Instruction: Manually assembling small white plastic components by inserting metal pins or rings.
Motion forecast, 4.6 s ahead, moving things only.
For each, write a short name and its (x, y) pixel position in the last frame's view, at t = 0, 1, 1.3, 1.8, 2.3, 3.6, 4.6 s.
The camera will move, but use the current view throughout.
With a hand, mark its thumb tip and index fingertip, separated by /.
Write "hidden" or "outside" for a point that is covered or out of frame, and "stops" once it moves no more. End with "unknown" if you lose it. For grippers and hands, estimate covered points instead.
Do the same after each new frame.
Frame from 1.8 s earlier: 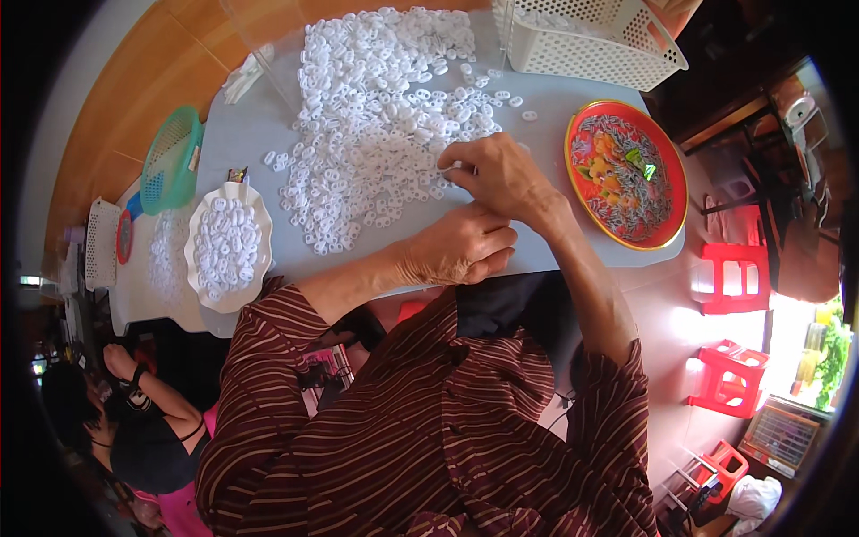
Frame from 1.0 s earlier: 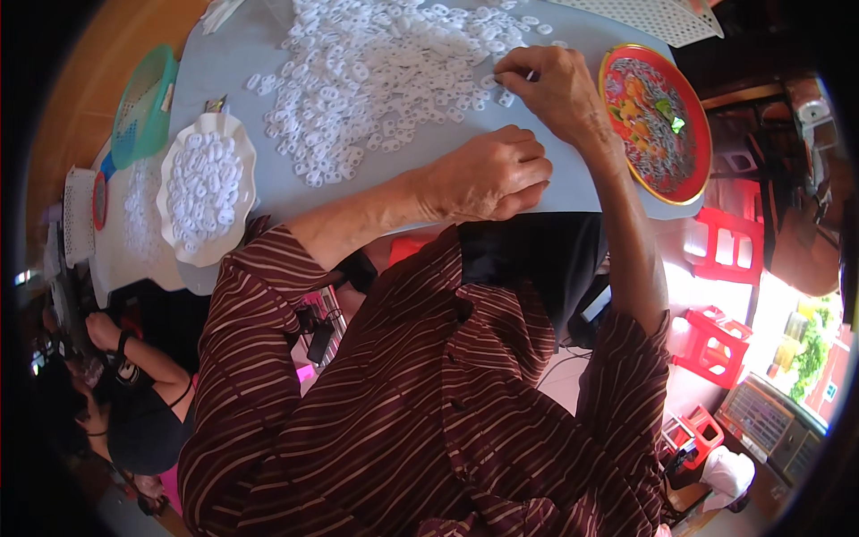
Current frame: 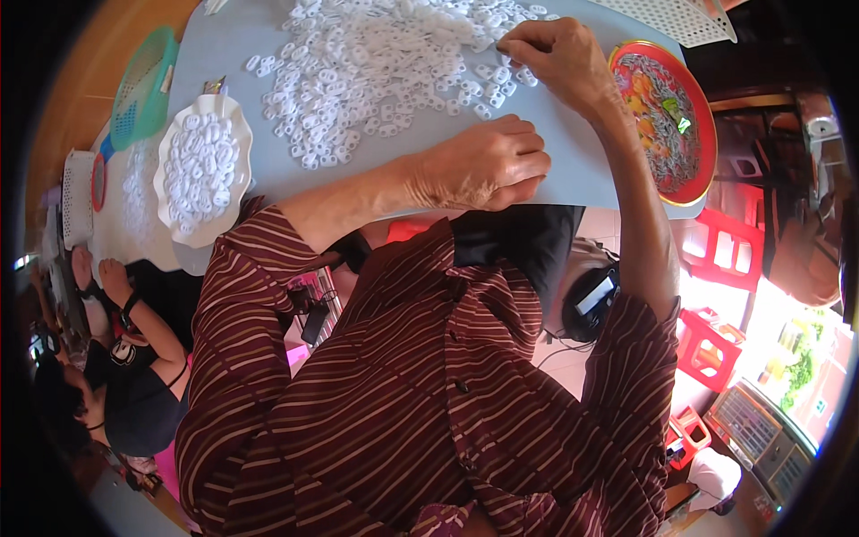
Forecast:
white oval plastic base piece: hidden (537, 66) (543, 83) (555, 93) (552, 142) (549, 150) (551, 136)
left hand: (526, 183)/(531, 176) (537, 125)/(525, 125) (544, 87)/(531, 103) (550, 102)/(544, 101) (548, 142)/(542, 146) (546, 148)/(537, 152) (546, 132)/(537, 140)
right hand: (514, 47)/(511, 48) (539, 70)/(532, 60) (556, 83)/(541, 76) (568, 100)/(556, 96) (676, 114)/(673, 101) (653, 87)/(656, 91) (569, 133)/(563, 124)

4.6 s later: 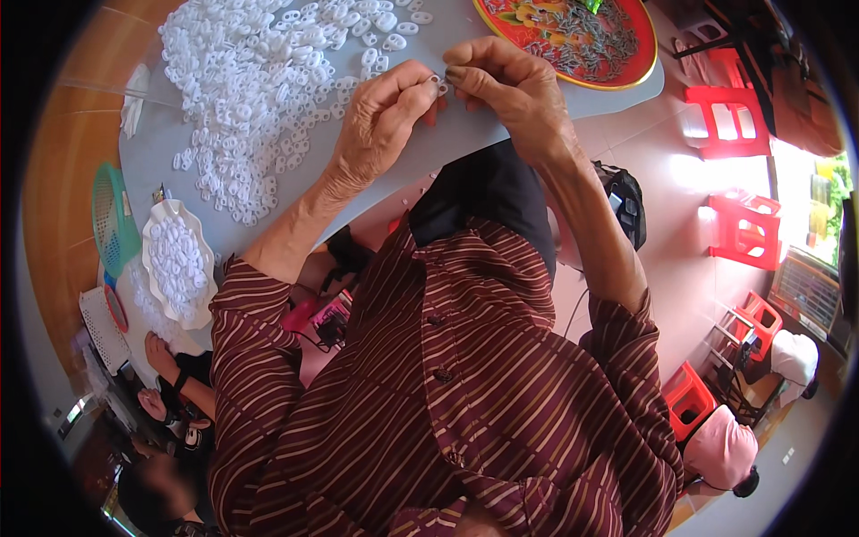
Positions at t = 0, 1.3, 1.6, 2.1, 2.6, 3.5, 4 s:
white oval plastic base piece: (439, 86) (446, 90) (446, 93) (447, 87) (447, 81) (457, 71) (454, 73)
left hand: (429, 86)/(429, 97) (435, 91)/(440, 103) (435, 93)/(440, 104) (441, 96)/(434, 98) (438, 87)/(438, 89) (409, 58)/(414, 49) (395, 33)/(403, 20)
right hand: (454, 74)/(447, 68) (464, 82)/(460, 47) (463, 89)/(459, 52) (457, 84)/(456, 75) stops

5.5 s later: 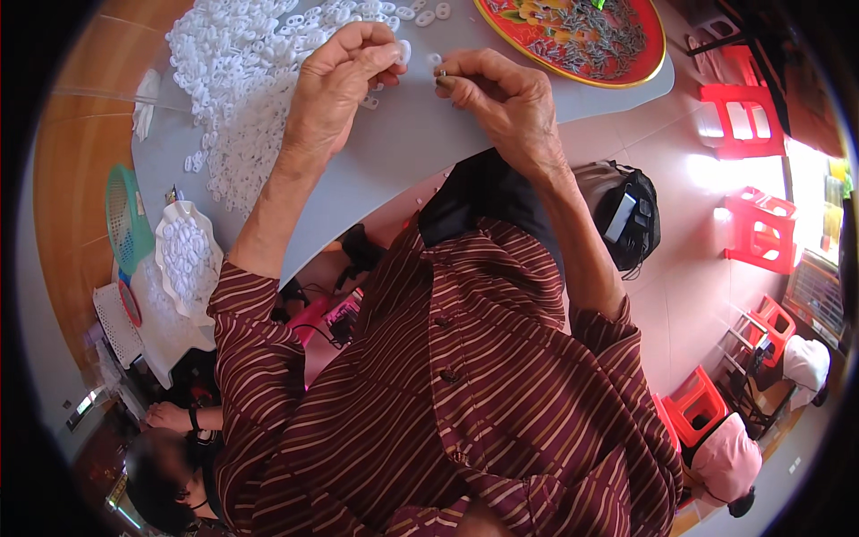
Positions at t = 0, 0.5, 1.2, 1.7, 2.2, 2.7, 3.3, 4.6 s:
white oval plastic cover piece: (403, 52) (441, 68) (441, 46) (451, 59) (449, 64) (452, 68) (451, 79) (441, 66)
left hand: (392, 51)/(399, 36) (434, 68)/(442, 53) (425, 41)/(439, 65) (441, 52)/(434, 74) (438, 60)/(430, 68) (433, 60)/(432, 57) (438, 67)/(436, 68) (429, 72)/(424, 85)
right hand: (448, 86)/(447, 75) (460, 75)/(455, 70) (461, 74)/(462, 50) (457, 83)/(464, 50) (453, 85)/(460, 48) (441, 96)/(452, 57) (439, 102)/(454, 76) (448, 63)/(451, 57)

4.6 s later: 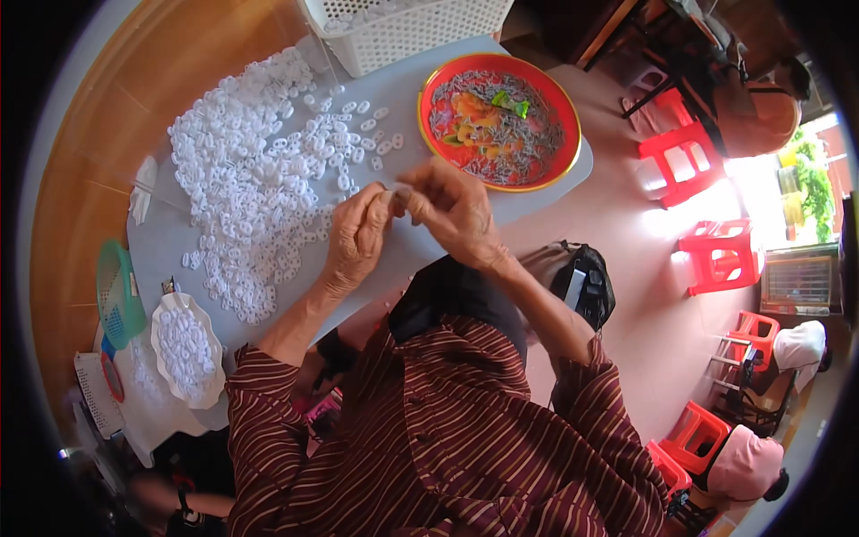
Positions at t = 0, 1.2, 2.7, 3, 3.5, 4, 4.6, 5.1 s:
left hand: (391, 195)/(388, 205) (415, 201)/(409, 212) (393, 197)/(402, 196) (403, 198)/(411, 204) (406, 201)/(411, 207) stops
right hand: (405, 188)/(407, 181) (390, 134)/(388, 130) (415, 185)/(416, 187) (484, 112)/(477, 100) (475, 121)/(469, 114) (464, 137)/(466, 130) stops

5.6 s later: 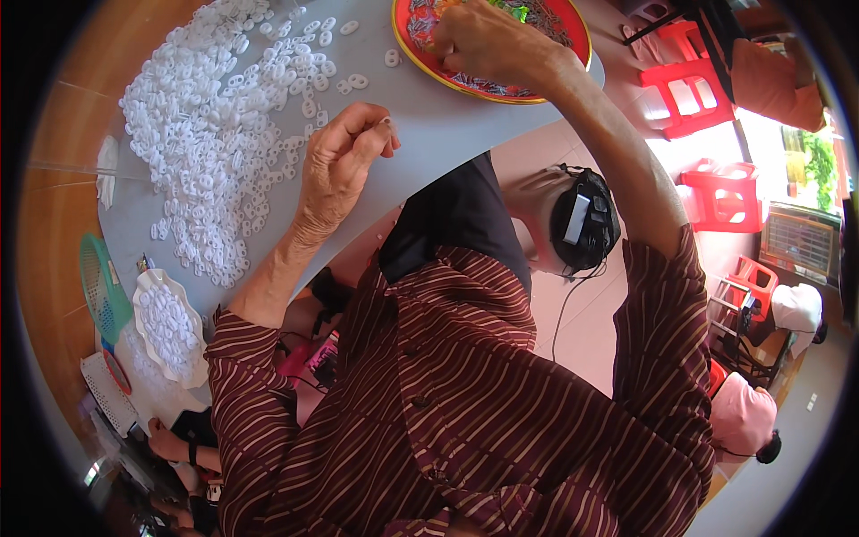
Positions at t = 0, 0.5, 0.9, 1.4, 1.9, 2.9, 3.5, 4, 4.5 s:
white oval plastic base piece: (387, 122) (380, 113) (385, 119) (389, 123) (396, 127) hidden (394, 112) (400, 106) (389, 100)
white oval plastic cover piece: hidden hidden hidden hidden hidden hidden hidden (339, 76) (369, 92)
left hand: (385, 126)/(390, 132) (375, 119)/(386, 128) (376, 118)/(385, 128) (381, 124)/(384, 127) (390, 130)/(389, 130) (380, 121)/(388, 119) (385, 61)/(382, 42) (341, 87)/(337, 79) (355, 97)/(368, 86)
right hand: (448, 50)/(445, 42) (440, 66)/(440, 52) (404, 117)/(399, 103) (401, 115)/(402, 85) (399, 118)/(405, 119) (391, 107)/(397, 117) (403, 109)/(401, 112) (405, 111)/(400, 112) (405, 95)/(389, 94)

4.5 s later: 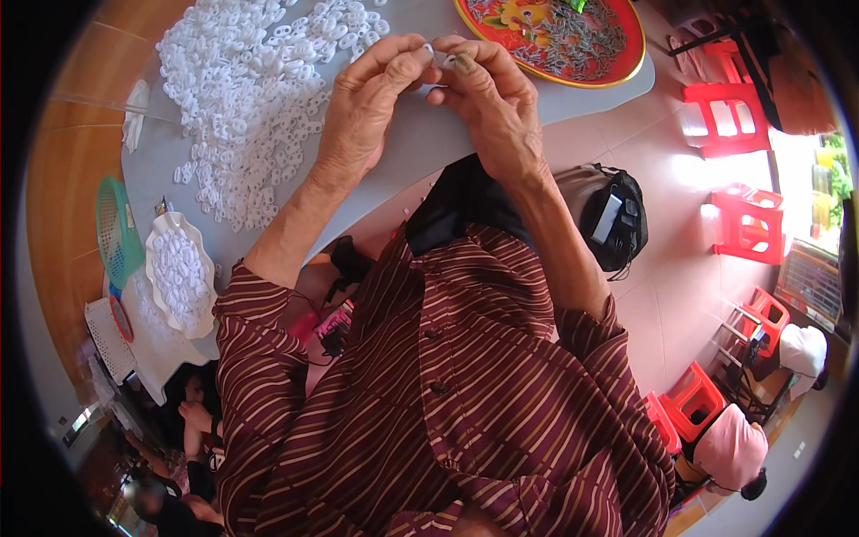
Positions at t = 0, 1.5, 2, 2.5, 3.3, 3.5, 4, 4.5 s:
white oval plastic base piece: (450, 62) (430, 83) (426, 85) (431, 90) (433, 98) (434, 83) outside hidden
white oval plastic cover piece: (428, 52) (431, 66) (430, 71) (431, 83) (433, 95) (433, 80) outside hidden
left hand: (414, 54)/(427, 47) (419, 67)/(423, 81) (415, 66)/(417, 75) (415, 74)/(417, 66) (416, 84)/(417, 89) (415, 73)/(419, 70) (424, 92)/(428, 109) (442, 87)/(440, 105)
right hand: (467, 59)/(449, 56) (437, 81)/(450, 57) (432, 87)/(442, 61) (417, 107)/(434, 81) (417, 112)/(433, 90) (428, 95)/(433, 76) outside outside

